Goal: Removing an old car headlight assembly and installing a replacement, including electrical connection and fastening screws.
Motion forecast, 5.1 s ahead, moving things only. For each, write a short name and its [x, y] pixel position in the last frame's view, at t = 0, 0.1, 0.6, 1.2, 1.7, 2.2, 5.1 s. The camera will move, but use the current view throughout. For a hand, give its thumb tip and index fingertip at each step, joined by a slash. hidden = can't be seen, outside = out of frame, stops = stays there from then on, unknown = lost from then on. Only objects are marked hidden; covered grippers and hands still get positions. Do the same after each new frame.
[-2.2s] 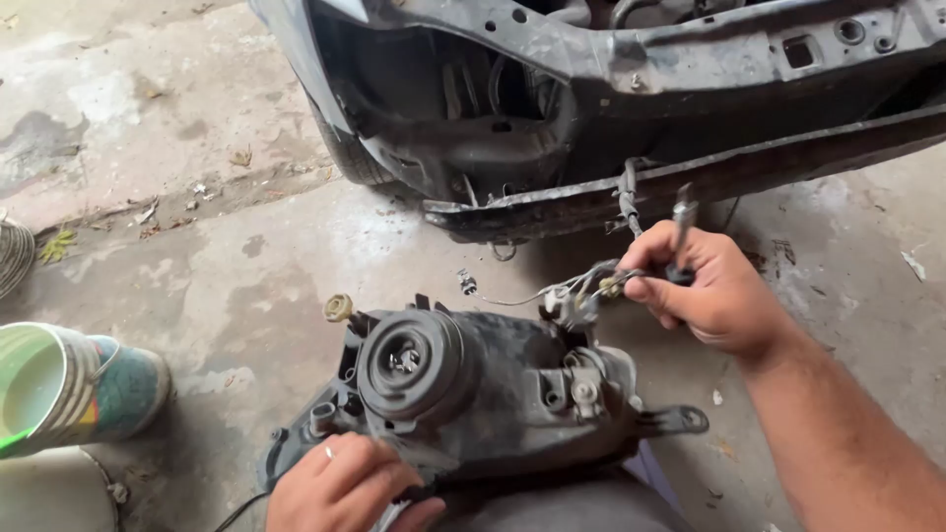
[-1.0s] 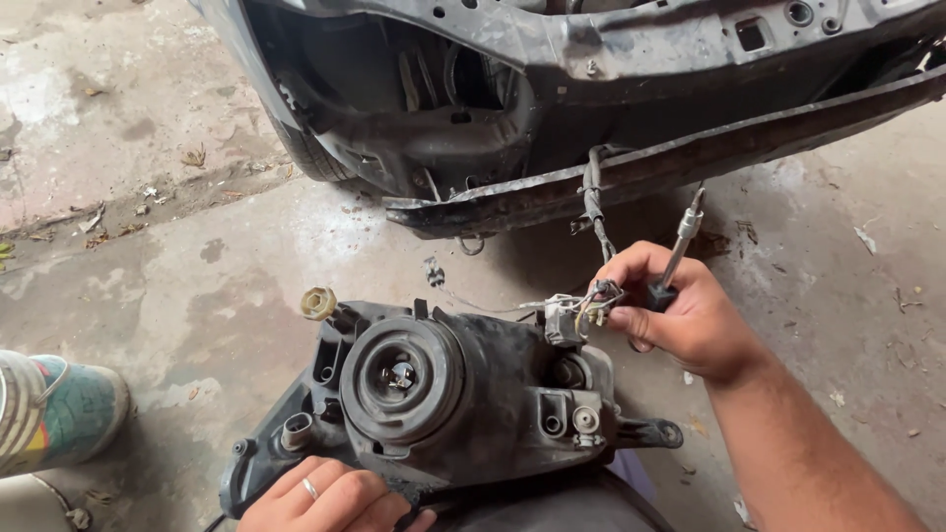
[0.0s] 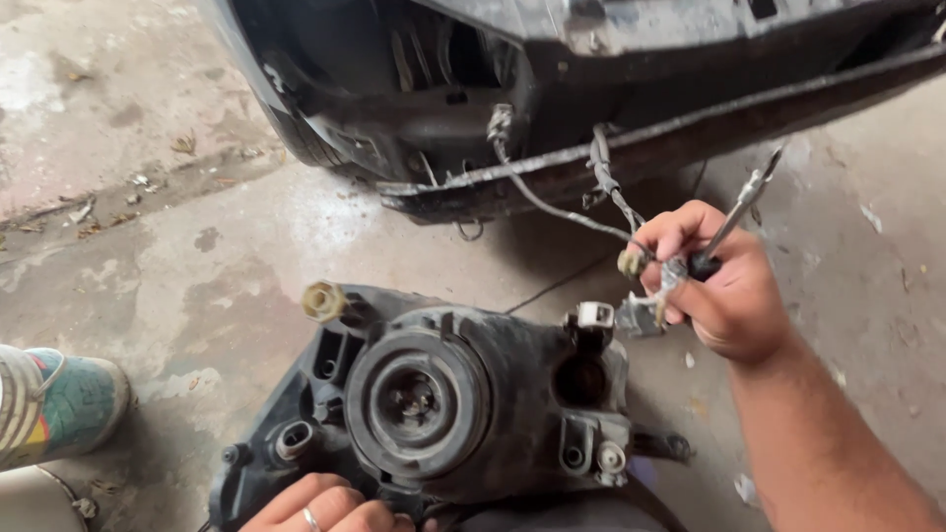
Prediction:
black car headlight assembly: [451, 414] [447, 411] [430, 411] [459, 384] [457, 398] [454, 405] hidden
black-handled screwdriver: [727, 225] [723, 251] [709, 267] [675, 365] [678, 306] [726, 263] [688, 268]
wiring harness with connectors: [655, 270] [651, 297] [640, 331] [627, 362] [631, 337] [655, 319] [623, 322]
left hand: [420, 504]/[389, 528] [429, 501]/[390, 520] [442, 469]/[410, 479] [436, 477]/[412, 487] [429, 483]/[400, 507] [436, 494]/[416, 506] unknown
right hand: [660, 279]/[668, 256] [662, 302]/[658, 272] [645, 335]/[648, 317] [626, 374]/[607, 356] [620, 350]/[624, 336] [668, 330]/[680, 314] [597, 344]/[657, 322]

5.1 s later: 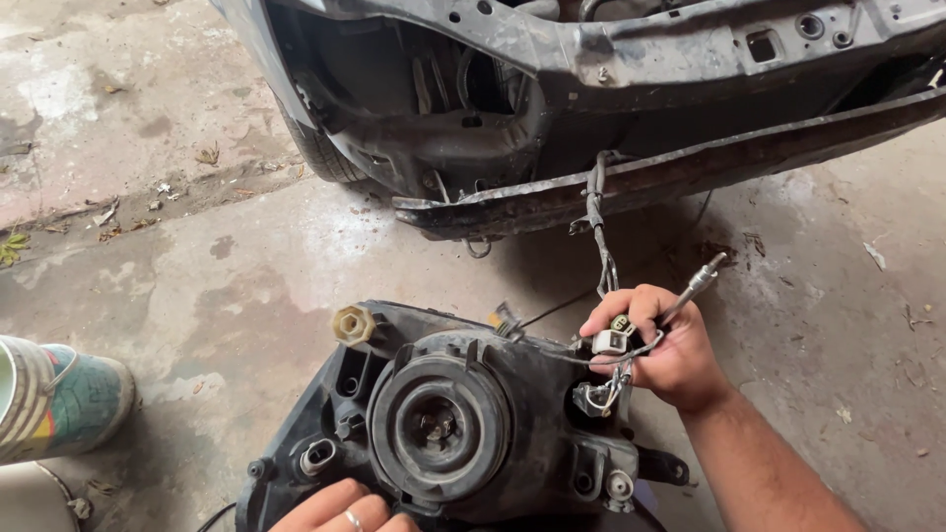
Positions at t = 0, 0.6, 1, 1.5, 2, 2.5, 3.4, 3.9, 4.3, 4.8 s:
black car headlight assembly: hidden [453, 411] [466, 434] [467, 444] [506, 435] [498, 444] [509, 443] [504, 448] [514, 441] [513, 435]
black-handled screwdriver: [683, 299] [633, 279] [647, 276] [701, 237] [581, 285] [674, 256] [608, 236] [645, 248] [641, 230] [616, 264]
wiring harness with connectors: [618, 347] [578, 332] [593, 326] [648, 287] [550, 319] [597, 291] [555, 286] [561, 282] [571, 249] [559, 294]
right hand: [591, 367]/[651, 349] [561, 364]/[619, 339] [570, 360]/[633, 332] [645, 309]/[677, 292] [563, 349]/[569, 318] [633, 312]/[632, 297] [573, 284]/[571, 272] [588, 285]/[592, 269] [585, 266]/[609, 255] [576, 303]/[584, 290]

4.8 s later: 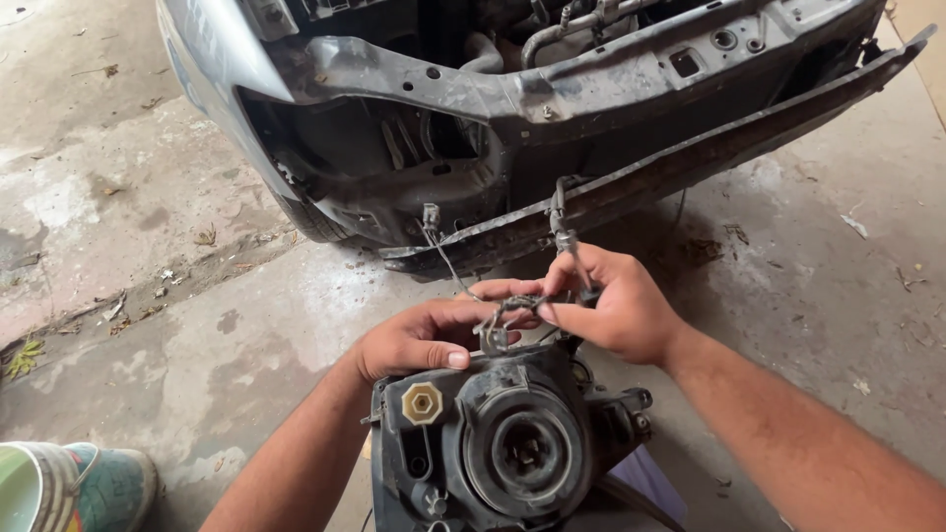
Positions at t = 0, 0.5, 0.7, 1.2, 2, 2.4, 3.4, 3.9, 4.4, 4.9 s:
black car headlight assembly: [500, 440] [501, 440] [506, 435] [501, 442] [485, 444] [481, 453] [435, 243] [434, 234] [464, 241] [435, 221]
black-handled screwdriver: [575, 266] [567, 268] [562, 271] [575, 292] [675, 257] [611, 310] [619, 161] [629, 75] [510, 111] [551, 129]
wiring harness with connectors: [525, 303] [532, 316] [532, 306] [528, 302] [640, 255] [591, 321] [588, 169] [569, 133] [488, 130] [529, 157]
left hand: [468, 364]/[528, 316] [467, 368]/[524, 308] [466, 369]/[522, 298] [462, 373]/[511, 289] [437, 360]/[489, 358] [424, 393]/[479, 380] [377, 200]/[413, 202] [399, 191]/[419, 174] [444, 170]/[450, 177] [377, 143]/[390, 197]
right hand: [547, 309]/[552, 296] [544, 336]/[548, 313] [547, 321]/[549, 313] [554, 294]/[552, 299] [674, 209]/[626, 214] [560, 379]/[553, 315] [582, 184]/[580, 177] [557, 153]/[565, 153] [496, 152]/[496, 151] [535, 191]/[527, 167]

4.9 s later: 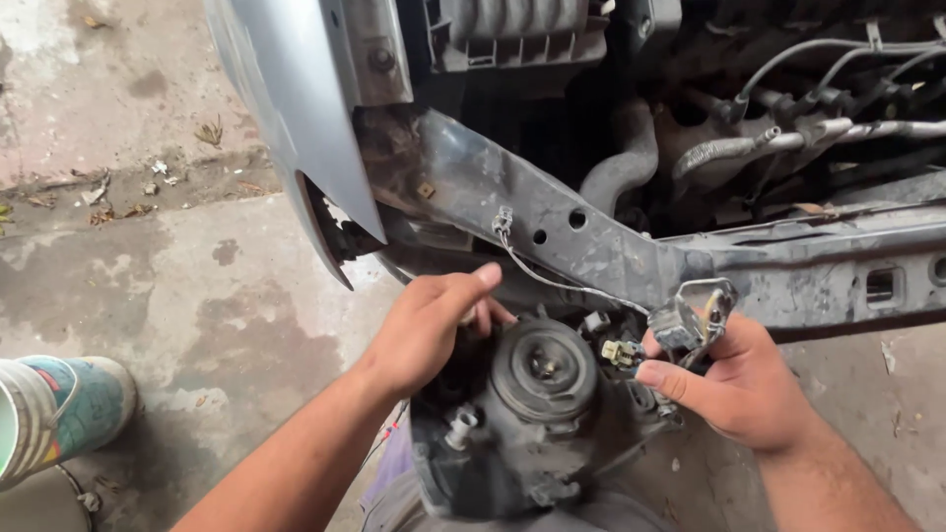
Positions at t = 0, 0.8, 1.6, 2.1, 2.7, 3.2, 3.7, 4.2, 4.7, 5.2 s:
black car headlight assembly: [532, 414] [515, 434] [492, 430] [487, 432] [488, 427] stops
black-handled screwdriver: [709, 322] [723, 384] [773, 349] [765, 483] [695, 455] [650, 479] [647, 477] [658, 471] [733, 377] [731, 354]
wiring harness with connectors: [665, 337] [694, 323] [685, 376] [666, 465] [629, 452] [608, 466] [599, 463] [601, 451] [637, 375] [631, 358]
left hand: [488, 272]/[482, 340] [451, 348]/[418, 345] [439, 390]/[402, 380] [409, 403]/[469, 323] [457, 401]/[503, 342] [456, 415]/[504, 338] [466, 369]/[426, 345] [462, 365]/[442, 350] [463, 335]/[453, 251] [441, 365]/[407, 308]
right hand: [653, 385]/[659, 358] [716, 354]/[714, 330] [687, 416]/[688, 382] [689, 496]/[656, 469] [644, 468]/[633, 454] [616, 475]/[617, 469] [629, 470]/[610, 458] [619, 468]/[614, 454] [651, 400]/[655, 336] [661, 391]/[663, 365]

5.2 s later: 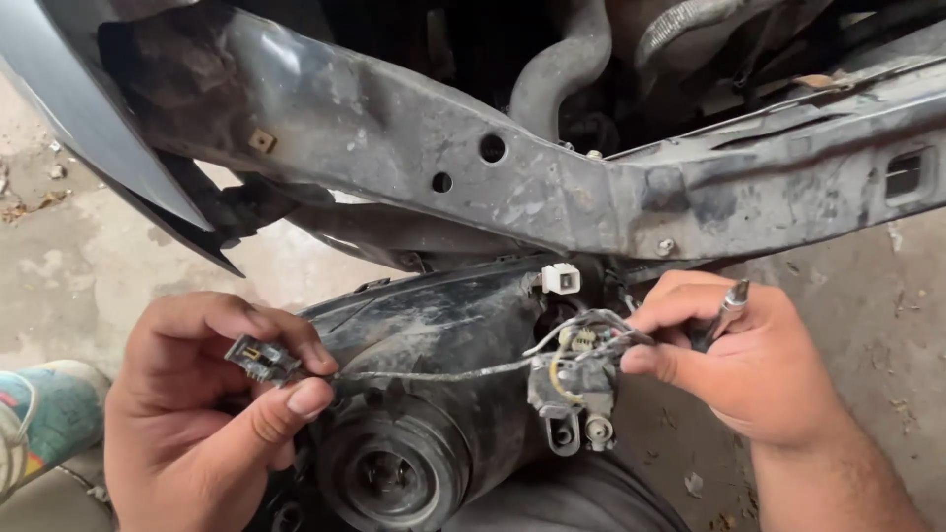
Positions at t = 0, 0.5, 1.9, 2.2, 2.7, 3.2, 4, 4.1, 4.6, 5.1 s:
black-handled screwdriver: [721, 316] [718, 323] [596, 359] [598, 356] [608, 372] [595, 368] [626, 325] [636, 330] [613, 353] [601, 334]
wiring harness with connectors: [579, 343] [584, 334] [507, 376] [515, 369] [510, 370] [508, 359] [540, 324] [546, 331] [520, 350] [519, 349]
left hand: [319, 390]/[250, 328] [344, 386]/[300, 321] [315, 366]/[274, 299] [318, 369]/[278, 299] [326, 375]/[287, 301] [282, 428]/[242, 376] [357, 385]/[323, 332] [359, 388]/[323, 338] [332, 371]/[297, 320] [336, 364]/[303, 309]
right hand: [630, 367]/[632, 334] [623, 371]/[614, 323] [602, 358]/[560, 336] [622, 355]/[567, 323] [574, 364]/[553, 335] [633, 362]/[588, 333] [615, 342]/[600, 297] [618, 343]/[602, 301] [631, 348]/[614, 323] [621, 337]/[596, 327]

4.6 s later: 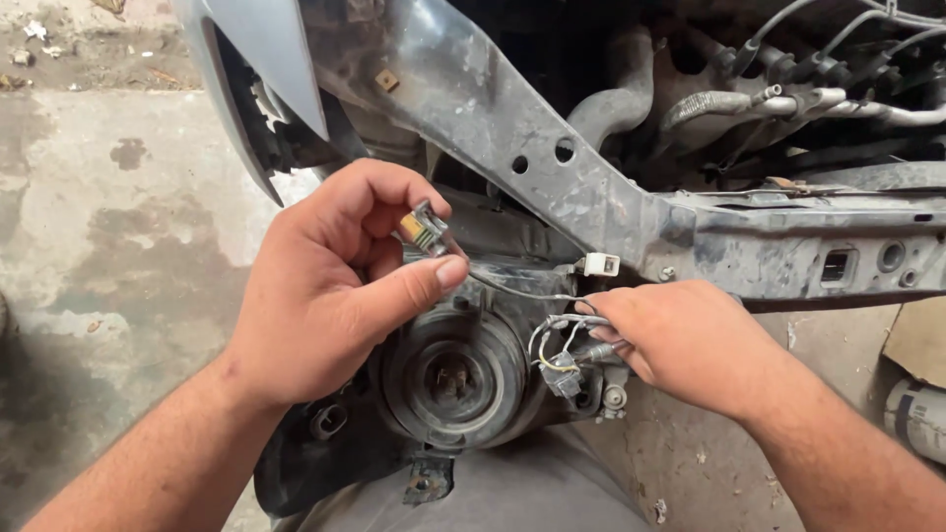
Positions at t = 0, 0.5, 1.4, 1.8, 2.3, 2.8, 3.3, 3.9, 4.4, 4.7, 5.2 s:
black-handled screwdriver: [603, 350] [600, 331] [598, 343] [598, 334] [587, 331] [595, 343] [611, 381] [586, 346] [722, 336] [630, 331] [666, 357]
wiring harness with connectors: [562, 316] [563, 314] [559, 317] [556, 312] [549, 308] [557, 309] [575, 340] [550, 324] [558, 325] [545, 294] [512, 325]
left hand: [450, 278]/[435, 225] [450, 274]/[438, 218] [443, 277]/[430, 224] [437, 280]/[423, 227] [439, 281]/[424, 227] [448, 281]/[439, 227] [456, 286]/[451, 230] [433, 281]/[425, 233] [458, 321]/[424, 278] [442, 266]/[419, 225] [364, 214]/[353, 181]
right hand: [619, 348]/[609, 325] [616, 336]/[597, 324] [613, 340]/[581, 309] [607, 329]/[601, 317] [606, 327]/[601, 318] [593, 333]/[596, 318] [600, 349]/[589, 322] [591, 338]/[597, 325] [628, 337]/[622, 315] [570, 358]/[572, 309] [529, 388]/[539, 366]

